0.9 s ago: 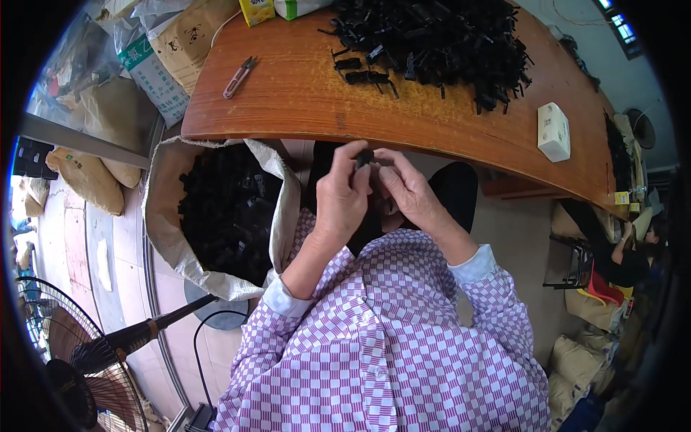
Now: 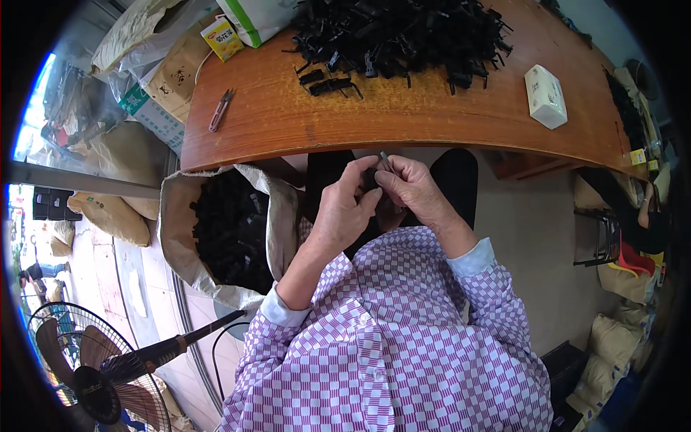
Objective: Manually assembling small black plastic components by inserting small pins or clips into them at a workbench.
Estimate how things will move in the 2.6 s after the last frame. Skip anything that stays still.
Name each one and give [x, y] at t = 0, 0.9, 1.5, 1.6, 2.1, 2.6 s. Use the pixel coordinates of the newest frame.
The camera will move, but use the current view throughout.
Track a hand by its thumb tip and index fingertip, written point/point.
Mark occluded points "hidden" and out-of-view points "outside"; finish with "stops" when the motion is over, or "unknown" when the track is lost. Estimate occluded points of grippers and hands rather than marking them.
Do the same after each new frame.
small black plastic component: [369, 177] [330, 177] [281, 177] [269, 183] hidden hidden
small black plastic component: [330, 86] [330, 86] [330, 86] [330, 86] [330, 86] [348, 95]
small thin metal tool: [385, 163] [340, 177] [287, 172] [296, 157] [383, 82] hidden
left hand: [376, 194]/[374, 160] [339, 186]/[334, 167] [288, 184]/[278, 166] [275, 191]/[264, 174] [311, 162]/[284, 124] [346, 142]/[318, 102]
right hand: [377, 174]/[377, 180] [342, 178]/[341, 182] [289, 176]/[285, 172] [299, 159]/[299, 149] [377, 94]/[382, 89] [370, 94]/[383, 101]

